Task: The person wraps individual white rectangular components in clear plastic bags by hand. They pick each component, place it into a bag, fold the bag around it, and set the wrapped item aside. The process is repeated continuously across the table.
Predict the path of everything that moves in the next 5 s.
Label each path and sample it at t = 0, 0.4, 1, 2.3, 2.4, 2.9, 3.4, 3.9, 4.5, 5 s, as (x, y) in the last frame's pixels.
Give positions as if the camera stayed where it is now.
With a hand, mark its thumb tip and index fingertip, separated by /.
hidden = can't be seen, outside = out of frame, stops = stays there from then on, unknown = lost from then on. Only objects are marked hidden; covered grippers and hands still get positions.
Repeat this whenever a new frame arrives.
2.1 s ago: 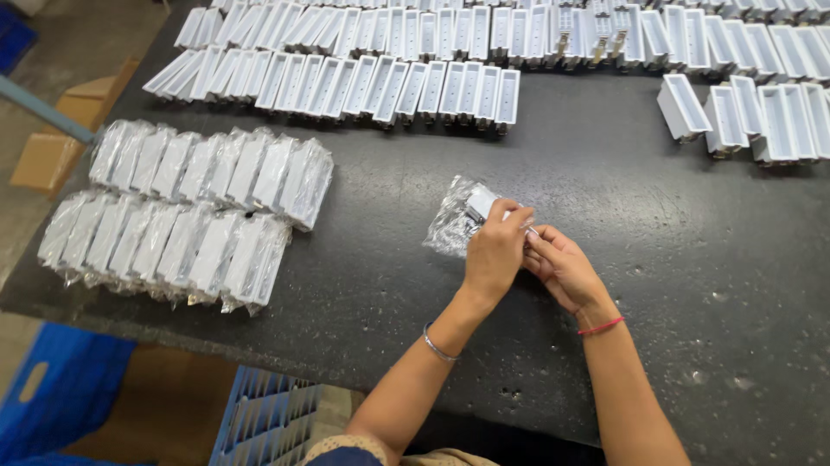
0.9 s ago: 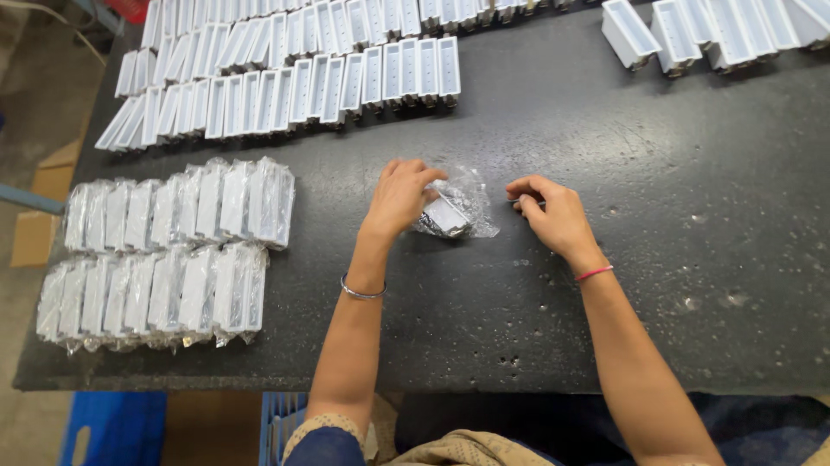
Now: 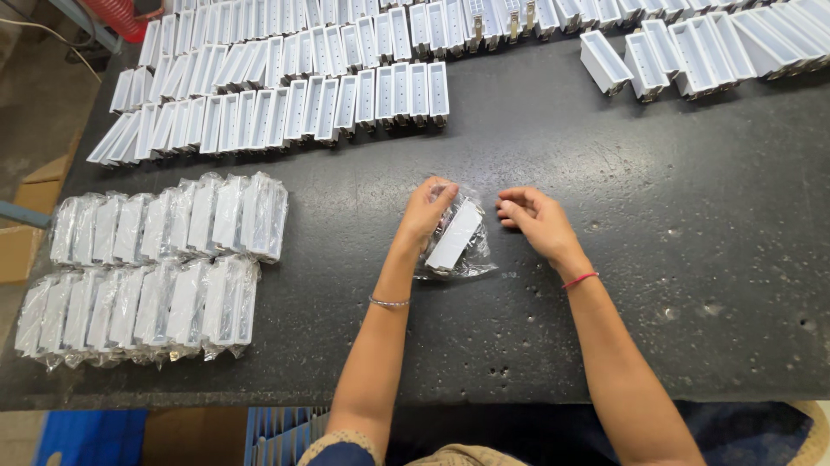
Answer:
white rectangular component: (455, 236) (468, 233) (488, 248) (486, 236) (485, 234) (478, 236) (472, 225) (463, 222) (481, 225) (484, 225)
clear plastic bag: (456, 237) (466, 231) (471, 250) (486, 227) (486, 225) (480, 230) (476, 221) (470, 218) (485, 223) (488, 225)
left hand: (458, 185)/(458, 192) (446, 183)/(450, 187) (449, 209)/(449, 177) (475, 208)/(474, 194) (475, 206)/(480, 190) (488, 210)/(477, 183) (479, 212)/(465, 198) (472, 211)/(458, 202) (485, 220)/(476, 203) (479, 225)/(491, 206)
right hand: (506, 205)/(501, 196) (482, 221)/(471, 208) (491, 226)/(476, 217) (500, 215)/(489, 201) (504, 214)/(492, 200) (493, 225)/(483, 212) (500, 207)/(501, 193) (507, 200)/(498, 197) (505, 211)/(497, 194) (502, 206)/(506, 199)

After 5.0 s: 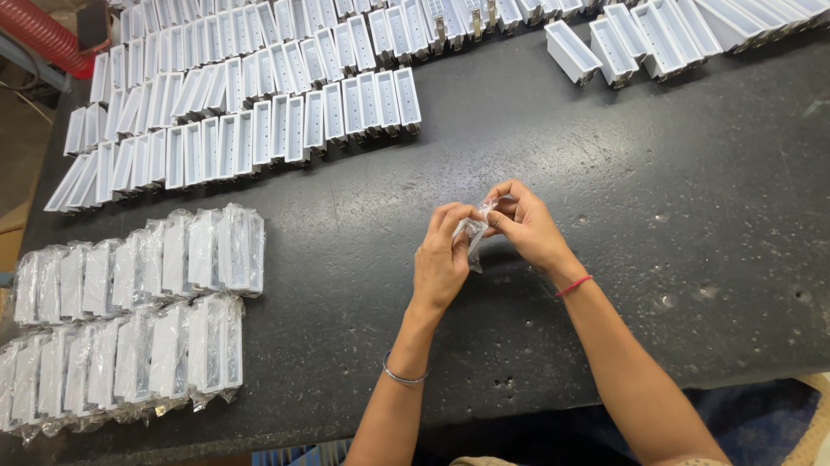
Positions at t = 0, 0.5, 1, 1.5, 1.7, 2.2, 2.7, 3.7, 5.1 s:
white rectangular component: (471, 232) (472, 235) (466, 235) (468, 234) (468, 234) (481, 234) (476, 236) (268, 351) hidden
clear plastic bag: (475, 232) (474, 235) (468, 234) (470, 232) (470, 233) (481, 233) (476, 235) (268, 351) hidden
left hand: (465, 233)/(476, 213) (466, 233)/(478, 212) (470, 231)/(467, 206) (466, 227)/(471, 208) (470, 228)/(473, 211) (477, 234)/(485, 209) (480, 230)/(476, 210) (288, 309)/(274, 288) unknown
right hand: (486, 211)/(489, 202) (507, 196)/(489, 207) (489, 216)/(485, 207) (493, 218)/(479, 209) (492, 223)/(482, 210) (503, 209)/(498, 204) (502, 207)/(495, 205) (479, 226)/(468, 215) (729, 377)/(768, 384)

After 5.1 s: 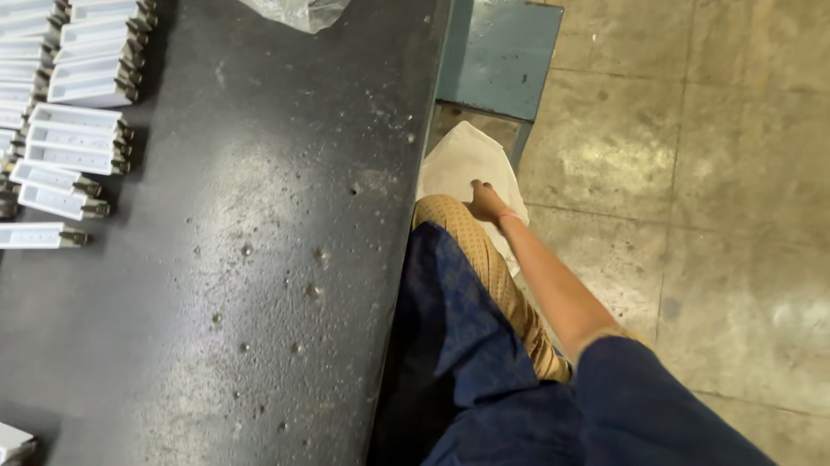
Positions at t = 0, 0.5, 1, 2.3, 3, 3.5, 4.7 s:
clear plastic bag: hidden (468, 179) (507, 88) (238, 412) (259, 436) (196, 416) outside
right hand: (457, 201)/(472, 176) (469, 184)/(473, 185) (533, 114)/(537, 113) (232, 355)/(253, 354) (243, 403)/(235, 392) (153, 371)/(165, 354) (184, 459)/(172, 462)

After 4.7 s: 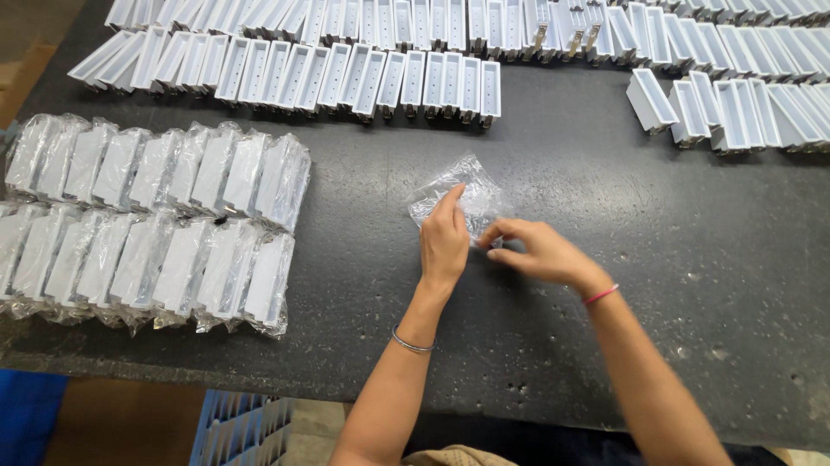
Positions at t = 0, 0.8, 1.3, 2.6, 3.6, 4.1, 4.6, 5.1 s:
clear plastic bag: (460, 203) (467, 189) (484, 186) (499, 205) (496, 275) (493, 275) (489, 228) (486, 277)
white rectangular component: (490, 89) (530, 152) (532, 219) (487, 203) (484, 288) (476, 286) (491, 245) (513, 287)
left hand: (455, 204)/(458, 182) (468, 210)/(477, 185) (488, 227)/(506, 188) (538, 260)/(554, 211) (509, 249)/(483, 227) (489, 241)/(474, 236) (464, 199)/(464, 192) (479, 229)/(483, 200)
right hand: (495, 242)/(490, 232) (542, 166)/(553, 170) (564, 214)/(558, 218) (515, 250)/(509, 229) (519, 262)/(519, 231) (564, 212)/(552, 210) (518, 235)/(506, 224) (516, 257)/(495, 248)

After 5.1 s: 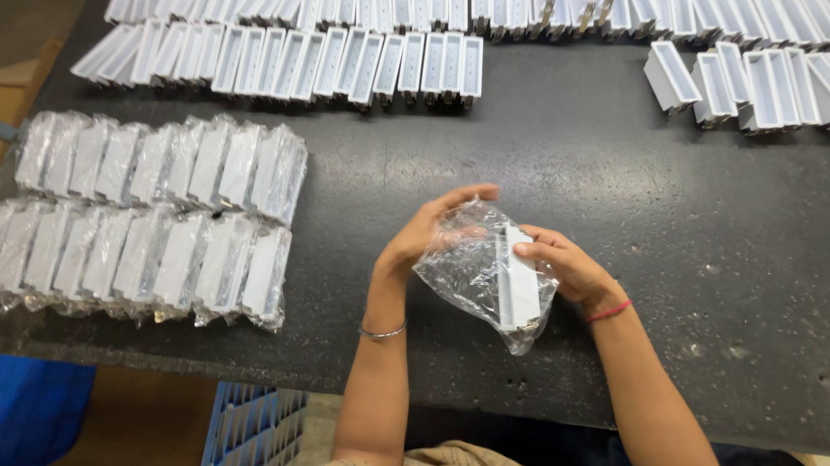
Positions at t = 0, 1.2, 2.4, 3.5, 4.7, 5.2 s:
clear plastic bag: (486, 269) (503, 231) (504, 244) (501, 236) (515, 227) (511, 230)
white rectangular component: (517, 278) (513, 245) (499, 259) (475, 246) (491, 235) (487, 231)
left hand: (477, 220)/(482, 190) (484, 203)/(480, 195) (518, 232)/(489, 187) (507, 227)/(493, 205) (516, 235)/(522, 208) (504, 234)/(524, 207)
right hand: (518, 249)/(498, 239) (532, 227)/(519, 214) (524, 248)/(509, 221) (559, 200)/(547, 194) (526, 217)/(521, 216) (527, 207)/(513, 209)

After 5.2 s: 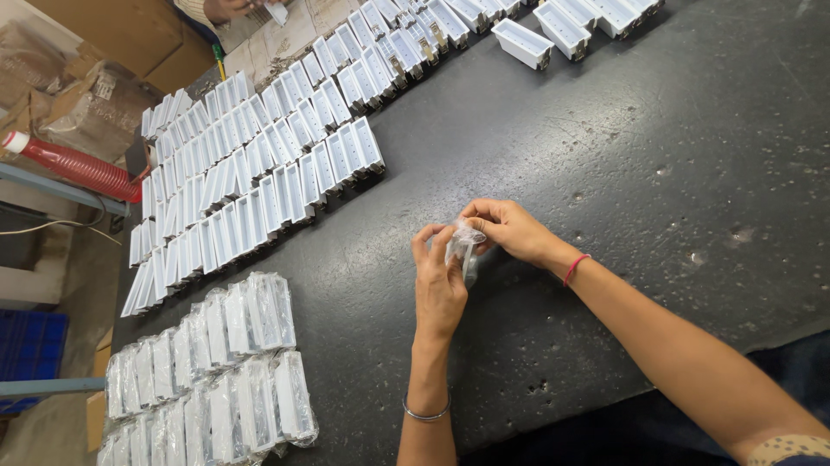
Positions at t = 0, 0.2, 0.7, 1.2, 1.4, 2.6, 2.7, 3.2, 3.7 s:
clear plastic bag: (463, 247) (467, 249) (468, 245) (472, 247) (470, 247) (474, 240) (480, 233) (455, 235) (283, 373)
white rectangular component: (458, 256) (461, 258) (465, 254) (472, 255) (469, 256) (474, 245) (479, 238) (456, 240) (283, 373)
left hand: (457, 255)/(454, 225) (456, 256)/(456, 227) (457, 253)/(455, 227) (467, 257)/(464, 227) (468, 258)/(460, 228) (471, 254)/(451, 228) (470, 248)/(450, 223) (442, 241)/(431, 224) (279, 353)/(261, 344)
right hand: (466, 220)/(458, 228) (467, 221)/(462, 230) (482, 217)/(463, 229) (474, 230)/(463, 235) (476, 232)/(461, 232) (486, 220)/(486, 224) (490, 212)/(490, 214) (484, 217)/(470, 213) (483, 237)/(471, 231)

